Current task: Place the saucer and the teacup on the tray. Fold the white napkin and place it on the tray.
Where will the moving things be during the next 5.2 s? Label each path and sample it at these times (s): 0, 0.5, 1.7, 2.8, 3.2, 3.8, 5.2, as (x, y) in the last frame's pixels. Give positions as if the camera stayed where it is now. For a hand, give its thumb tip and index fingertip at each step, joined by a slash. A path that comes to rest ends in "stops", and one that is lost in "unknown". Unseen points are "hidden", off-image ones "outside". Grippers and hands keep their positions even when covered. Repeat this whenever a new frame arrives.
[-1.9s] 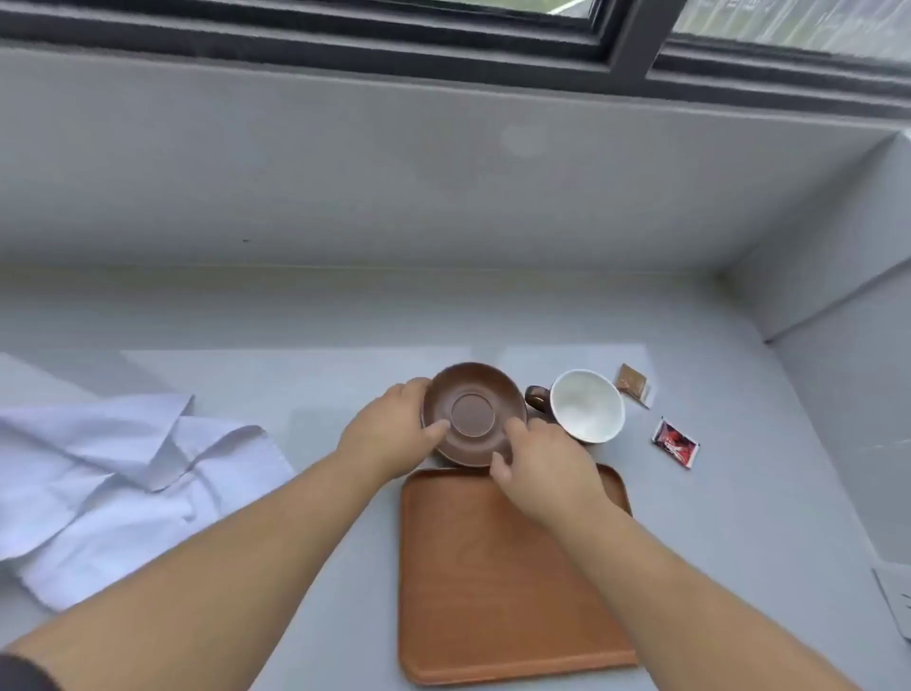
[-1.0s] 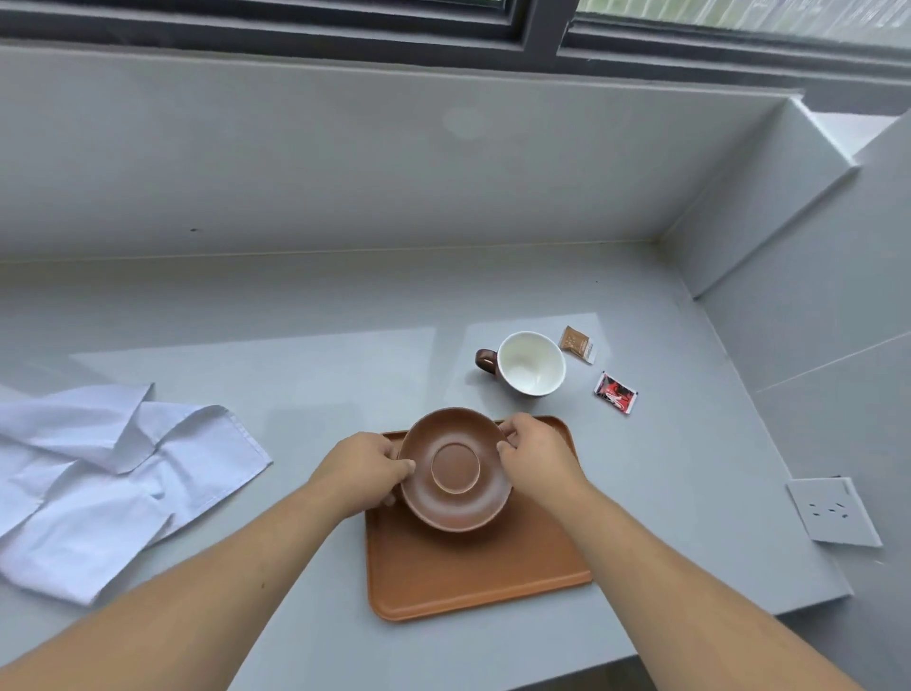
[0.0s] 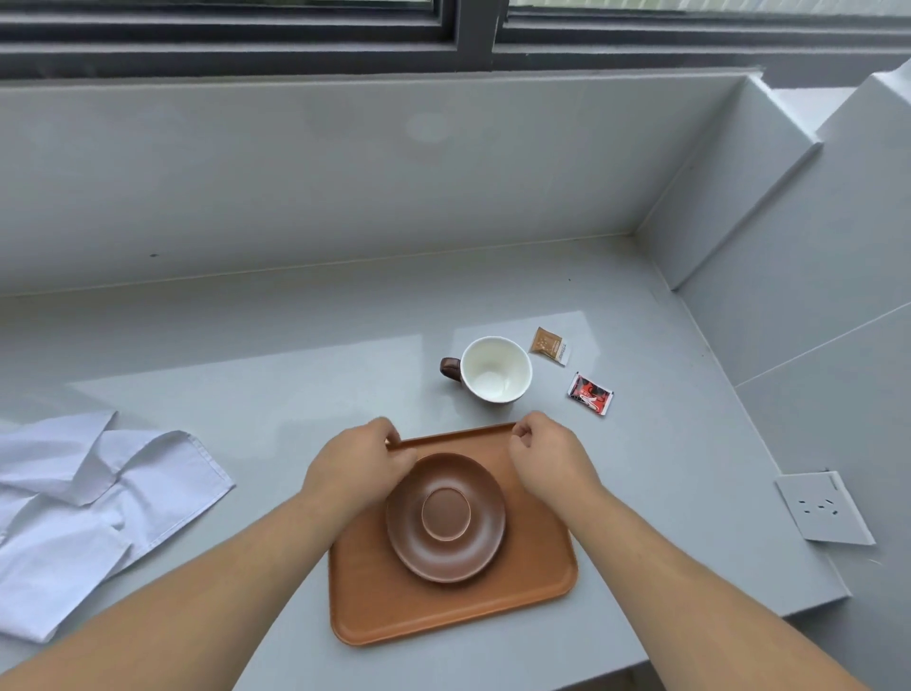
brown teacup with white interior: (494, 370) (497, 366) (451, 496) (463, 490) stops
white cloth napkin: (93, 506) (93, 506) (93, 506) (93, 506) (92, 481) (6, 418) (150, 486)
left hand: (412, 449)/(395, 448) (454, 361)/(454, 351) (399, 511)/(393, 529) (170, 528)/(148, 506) (48, 551)/(41, 565) outside outside
right hand: (521, 437)/(516, 437) (533, 369)/(525, 361) (485, 486)/(494, 494) (242, 477)/(248, 460) (161, 540)/(153, 523) outside (285, 565)/(271, 572)

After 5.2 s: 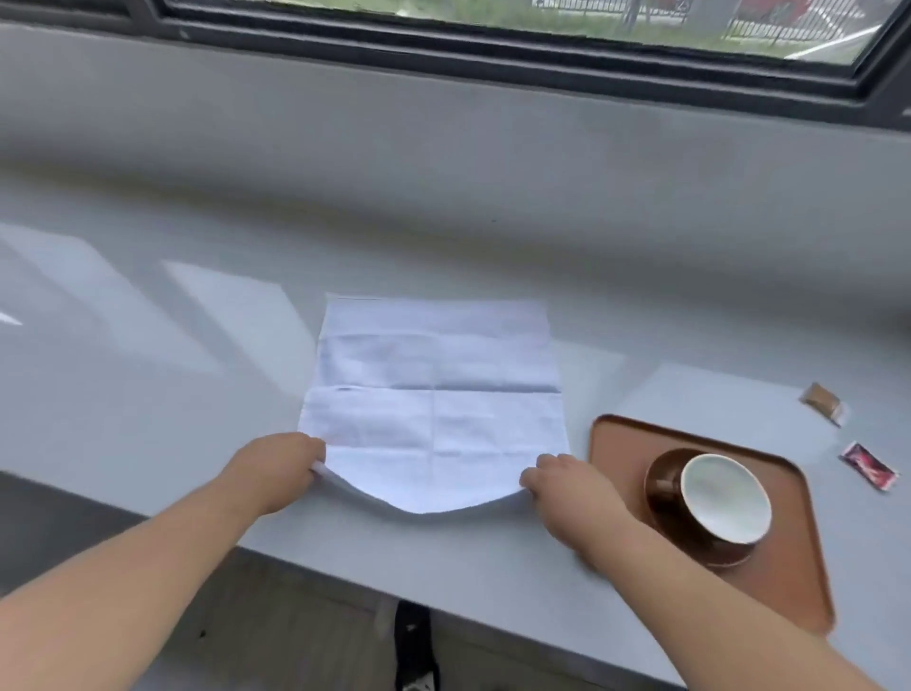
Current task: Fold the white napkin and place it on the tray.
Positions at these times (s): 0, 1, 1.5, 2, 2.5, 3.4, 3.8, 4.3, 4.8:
white cloth napkin: (434, 399) (427, 348) (424, 342) (425, 360) (425, 357) (430, 341) stops
left hand: (305, 465)/(308, 474) (331, 302)/(316, 313) (330, 397)/(330, 375) (310, 420)/(315, 400) (313, 370)/(313, 376) (334, 314)/(314, 327) (347, 351)/(341, 334) (333, 328)/(330, 337) (337, 322)/(318, 332)
right hand: (558, 492)/(538, 494) (539, 305)/(540, 309) (521, 399)/(518, 378) (536, 396)/(540, 399) (533, 398)/(540, 402) (543, 335)/(550, 342) (523, 363)/(531, 350) (541, 351)/(540, 356) (539, 350)/(548, 357)

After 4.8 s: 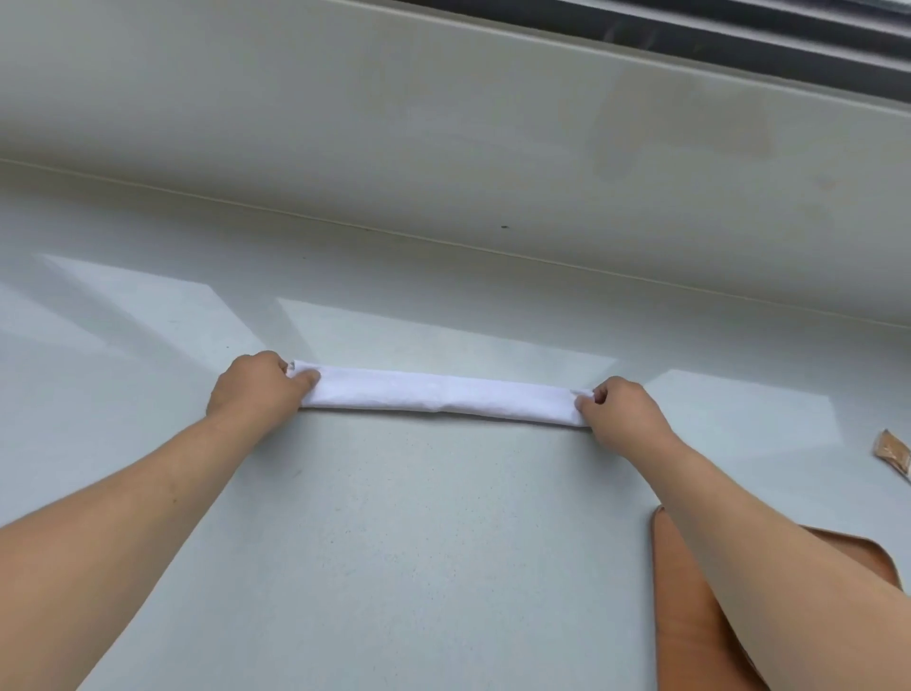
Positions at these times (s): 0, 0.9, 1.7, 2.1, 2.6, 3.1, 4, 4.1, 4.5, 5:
white cloth napkin: (443, 393) (584, 444) (699, 494) (701, 490) (698, 488) (692, 602) (672, 611) (672, 612) (677, 596) (671, 609)
left hand: (309, 367)/(283, 383) (606, 464)/(607, 433) (759, 499)/(731, 482) (780, 447)/(746, 437) (762, 470)/(766, 462) (725, 680)/(707, 688) (706, 687)/outside (708, 690)/outside (708, 680)/(649, 665) outside/(638, 684)
right hand: (586, 398)/(599, 410) (616, 438)/(588, 446) (780, 399)/(767, 401) (744, 457)/(732, 456) (729, 418)/(717, 413) (723, 513)/(721, 504) (704, 518)/(704, 507) (696, 522)/(718, 505) (696, 523)/(734, 509) (699, 528)/(720, 523)

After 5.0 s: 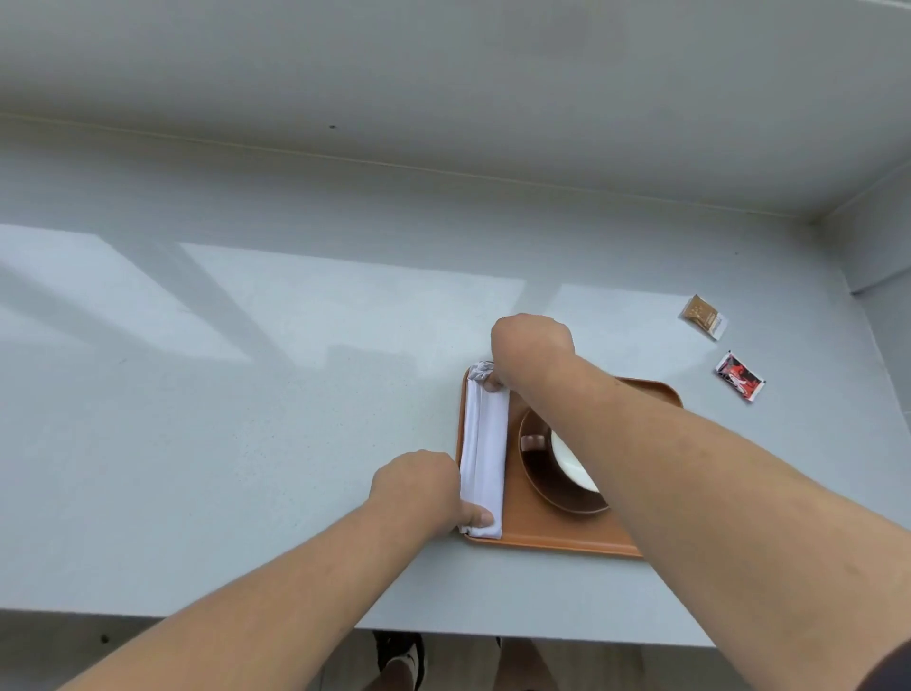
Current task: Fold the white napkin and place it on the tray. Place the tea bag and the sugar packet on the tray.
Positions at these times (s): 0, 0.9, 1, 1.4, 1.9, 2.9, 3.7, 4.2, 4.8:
white cloth napkin: (484, 450) (484, 462) (482, 459) (482, 454) (479, 492) stops
tan and white packet: (703, 316) (703, 316) (703, 316) (703, 316) (703, 316) (705, 322) (689, 345) (653, 373) (634, 395)
red and black packet: (739, 376) (739, 376) (739, 376) (739, 376) (739, 376) (741, 366) (723, 390) (671, 402) (658, 398)
left hand: (487, 512)/(432, 502) (489, 514)/(439, 495) (488, 513)/(436, 493) (487, 509)/(435, 498) (569, 328)/(554, 323) (687, 329)/(684, 310) (680, 331)/(677, 342) (625, 363)/(640, 369) (632, 383)/(620, 378)
right hand: (500, 374)/(511, 364) (487, 384)/(490, 396) (486, 382)/(486, 396) (490, 385)/(484, 397) (662, 325)/(646, 326) (748, 374)/(763, 369) (742, 381)/(735, 391) (670, 384)/(675, 382) (674, 378)/(666, 377)

